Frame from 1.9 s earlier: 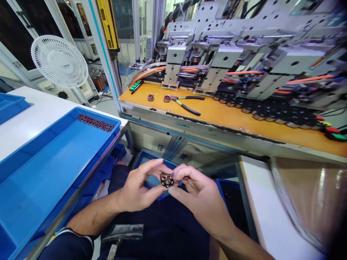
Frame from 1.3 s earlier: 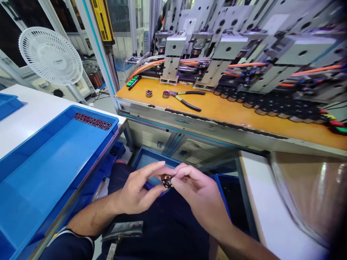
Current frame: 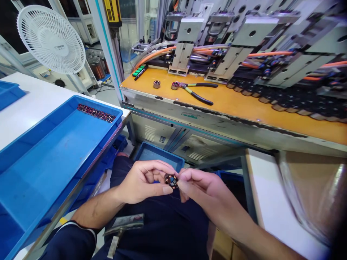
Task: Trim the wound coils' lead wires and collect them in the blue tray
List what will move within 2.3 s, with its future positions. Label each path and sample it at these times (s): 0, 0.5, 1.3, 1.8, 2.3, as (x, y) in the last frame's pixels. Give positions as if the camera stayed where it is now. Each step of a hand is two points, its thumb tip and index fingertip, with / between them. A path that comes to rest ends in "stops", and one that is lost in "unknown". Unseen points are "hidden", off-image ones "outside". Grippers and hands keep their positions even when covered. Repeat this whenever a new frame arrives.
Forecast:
copper-wound ring coil: (171, 181) (181, 198) (176, 192) (176, 194) (175, 199)
left hand: (172, 194)/(175, 174) (179, 211)/(183, 192) (176, 207)/(179, 184) (176, 222)/(182, 183) (173, 231)/(181, 193)
right hand: (179, 179)/(183, 194) (171, 184)/(176, 191) (183, 182)/(188, 198) (184, 193)/(187, 204) (202, 200)/(196, 193)

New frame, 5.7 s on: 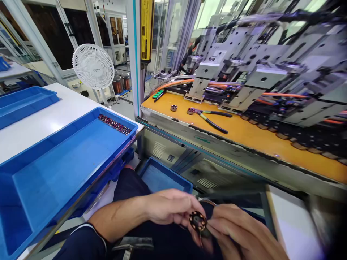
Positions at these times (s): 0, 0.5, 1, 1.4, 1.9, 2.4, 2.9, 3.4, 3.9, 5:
copper-wound ring coil: (198, 221) (196, 204) (199, 201) (200, 202) (196, 197) (209, 202) (203, 206) (202, 207) (198, 205) (168, 179)
green-and-black wire cutters: (207, 117) (207, 117) (207, 117) (207, 117) (207, 117) (207, 117) (207, 117) (207, 117) (207, 117) (213, 120)
left hand: (186, 204)/(198, 213) (193, 221)/(181, 195) (198, 211)/(199, 198) (202, 217)/(188, 196) (201, 214)/(197, 197) (185, 179)/(186, 179) (210, 221)/(212, 199) (204, 220)/(207, 205) (201, 217)/(212, 209) (169, 182)/(173, 178)
right hand: (214, 224)/(209, 227) (219, 208)/(213, 210) (220, 212)/(216, 213) (217, 206)/(216, 210) (201, 203)/(200, 212) (207, 207)/(204, 196) (206, 214)/(208, 207) (216, 223)/(213, 226) (255, 251)/(234, 232) (210, 125)/(214, 122)

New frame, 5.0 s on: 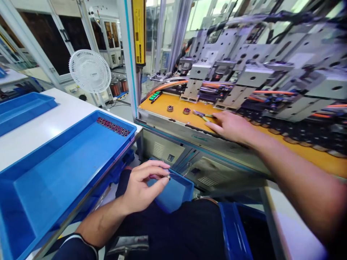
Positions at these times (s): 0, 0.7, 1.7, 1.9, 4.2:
copper-wound ring coil: (166, 177) (179, 183) (178, 184) (178, 184) (178, 192)
green-and-black wire cutters: (209, 118) (205, 228) (197, 220) (197, 220) hidden
left hand: (167, 180)/(171, 176) (178, 188)/(185, 183) (178, 189)/(184, 184) (179, 190)/(186, 186) (177, 197)/(182, 188)
right hand: (205, 124)/(210, 120) outside/(201, 218) (202, 246)/(195, 208) (201, 243)/(191, 206) unknown

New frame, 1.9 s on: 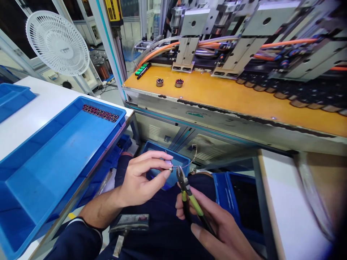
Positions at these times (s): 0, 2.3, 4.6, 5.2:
copper-wound ring coil: (168, 166) (168, 174) (80, 115) (78, 111)
left hand: (168, 173)/(174, 168) (166, 180)/(169, 172) (82, 112)/(79, 112) (82, 106)/(78, 105)

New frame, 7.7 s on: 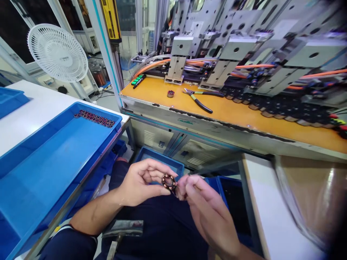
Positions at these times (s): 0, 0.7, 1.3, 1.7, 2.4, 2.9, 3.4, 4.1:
copper-wound ring coil: (169, 182) (177, 196) (181, 209) (176, 199) (176, 198) (174, 199) (173, 205) (174, 206)
left hand: (170, 197)/(168, 170) (177, 211)/(179, 190) (178, 221)/(183, 201) (175, 213)/(180, 192) (174, 214)/(181, 189) (175, 228)/(181, 193) (169, 220)/(180, 197) (167, 216)/(181, 197)
right hand: (189, 182)/(184, 192) (191, 192)/(191, 206) (176, 196)/(181, 201) (183, 190)/(187, 201) (184, 199)/(190, 212) (188, 208)/(193, 218) (184, 210)/(179, 203) (183, 215)/(179, 210)

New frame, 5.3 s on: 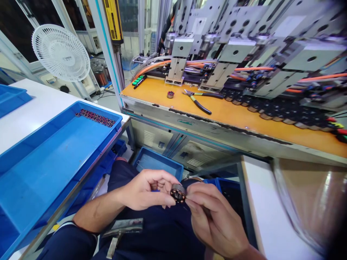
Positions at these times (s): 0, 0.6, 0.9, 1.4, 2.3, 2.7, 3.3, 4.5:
copper-wound ring coil: (178, 193) (178, 194) (178, 193) (179, 190) (185, 191) (187, 195) (192, 186) (184, 193)
left hand: (177, 206)/(181, 189) (175, 198)/(180, 192) (174, 196)/(182, 191) (170, 201)/(172, 190) (183, 198)/(185, 186) (177, 216)/(166, 191) (188, 197)/(188, 183) (172, 185)/(185, 192)
right hand: (192, 195)/(187, 200) (189, 201)/(185, 206) (189, 201)/(185, 206) (193, 193)/(188, 194) (196, 196)/(192, 201) (202, 194)/(197, 197) (206, 191)/(201, 193) (196, 192)/(196, 194)

